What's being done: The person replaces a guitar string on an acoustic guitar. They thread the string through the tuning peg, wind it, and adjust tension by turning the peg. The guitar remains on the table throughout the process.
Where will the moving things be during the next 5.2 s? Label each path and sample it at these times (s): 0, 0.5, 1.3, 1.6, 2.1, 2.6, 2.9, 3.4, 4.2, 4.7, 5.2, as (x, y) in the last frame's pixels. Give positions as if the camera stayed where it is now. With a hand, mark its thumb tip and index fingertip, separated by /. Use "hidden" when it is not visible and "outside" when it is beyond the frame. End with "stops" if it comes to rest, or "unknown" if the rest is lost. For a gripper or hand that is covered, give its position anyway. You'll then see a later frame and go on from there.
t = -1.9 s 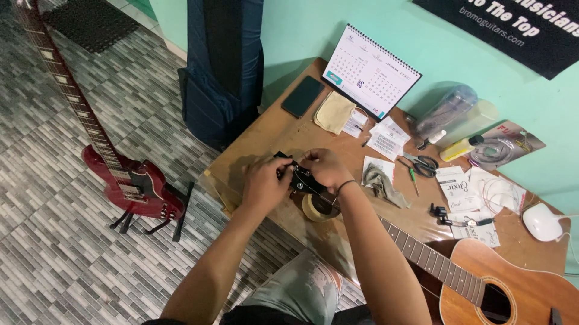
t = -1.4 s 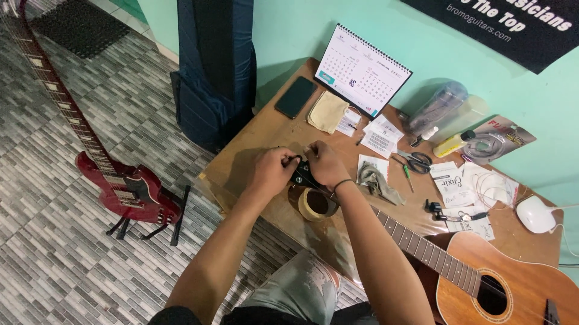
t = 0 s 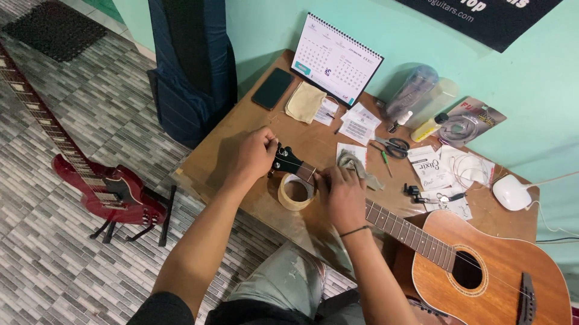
brown acoustic guitar: (436, 252) (436, 252) (436, 252) (436, 252) (436, 252) (436, 252) (436, 252) (436, 252) (436, 252) (438, 255) (428, 272)
left hand: (277, 141)/(275, 145) (279, 142)/(278, 142) (279, 142)/(280, 141) (281, 143)/(281, 141) (269, 143)/(275, 137) (274, 148)/(271, 153) (272, 149)/(269, 150) (275, 150)/(275, 151) (284, 144)/(283, 144) (282, 138)/(280, 145) (263, 153)/(264, 156)
right hand: (317, 177)/(324, 178) (308, 167)/(313, 169) (309, 168)/(313, 169) (296, 147)/(298, 146) (278, 146)/(277, 140) (280, 143)/(282, 143) (282, 139)/(285, 141) (289, 139)/(286, 138) (292, 144)/(289, 140) (348, 216)/(346, 185) (340, 233)/(336, 209)

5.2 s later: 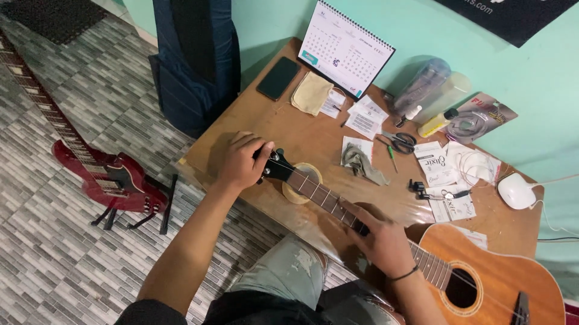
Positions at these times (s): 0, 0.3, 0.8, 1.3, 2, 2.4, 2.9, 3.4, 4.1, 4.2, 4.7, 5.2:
right hand: (346, 229)/(343, 204) (343, 229)/(345, 208) (347, 228)/(352, 211) (296, 143)/(291, 139) (273, 140)/(273, 142) (274, 143)/(272, 140) (276, 143)/(277, 146) (275, 145)/(277, 150) (272, 145)/(275, 145) (274, 145)/(273, 144) (279, 141)/(278, 146) (275, 144)/(276, 149)

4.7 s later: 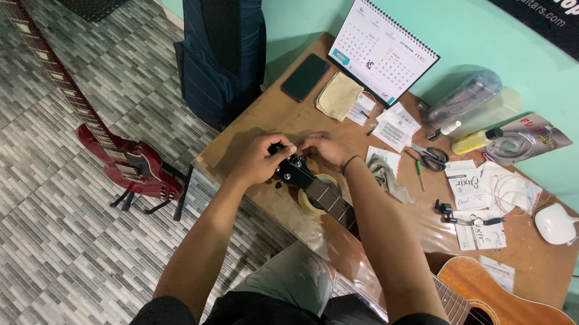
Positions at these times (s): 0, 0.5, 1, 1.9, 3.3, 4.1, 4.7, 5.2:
left hand: (293, 149)/(292, 150) (293, 149)/(292, 152) (293, 150)/(290, 152) (292, 149)/(292, 152) (292, 152)/(291, 155) (293, 152)/(292, 155) (294, 153)/(291, 155) (289, 156)/(287, 160)

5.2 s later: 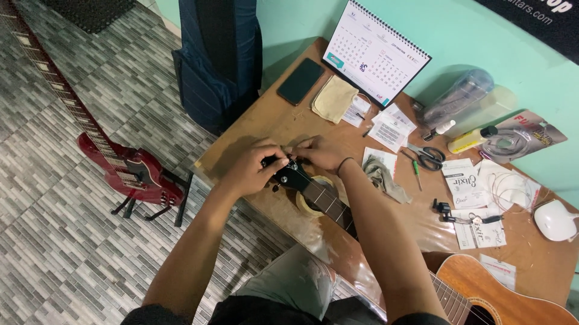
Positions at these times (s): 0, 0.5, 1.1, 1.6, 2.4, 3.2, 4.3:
left hand: (285, 159)/(283, 163) (277, 158)/(278, 165) (277, 159)/(277, 163) (343, 215)/(347, 197) (464, 324)/(467, 304) outside (457, 298)/(463, 274)
right hand: (288, 151)/(288, 156) (286, 153)/(287, 155) (290, 154)/(287, 156) (393, 236)/(392, 239) outside outside outside

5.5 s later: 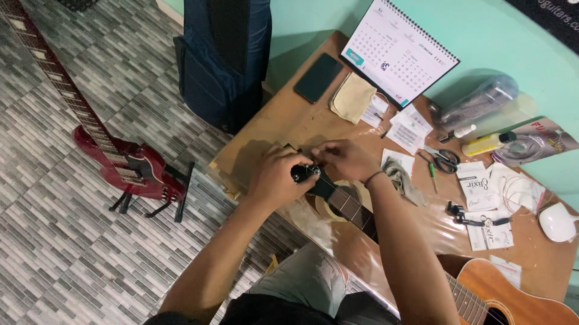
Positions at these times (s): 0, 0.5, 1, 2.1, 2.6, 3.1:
brown acoustic guitar: (469, 304) (471, 304) (474, 306) (477, 307) outside outside
left hand: (314, 176)/(309, 165) (299, 167)/(293, 167) (296, 163)/(291, 165) (316, 170)/(313, 156) (313, 184)/(311, 162) (383, 265)/(385, 226)
right hand: (317, 154)/(313, 156) (313, 154)/(310, 153) (315, 160)/(313, 154) (364, 195)/(364, 199) (382, 211)/(381, 212) (430, 267)/(423, 265)

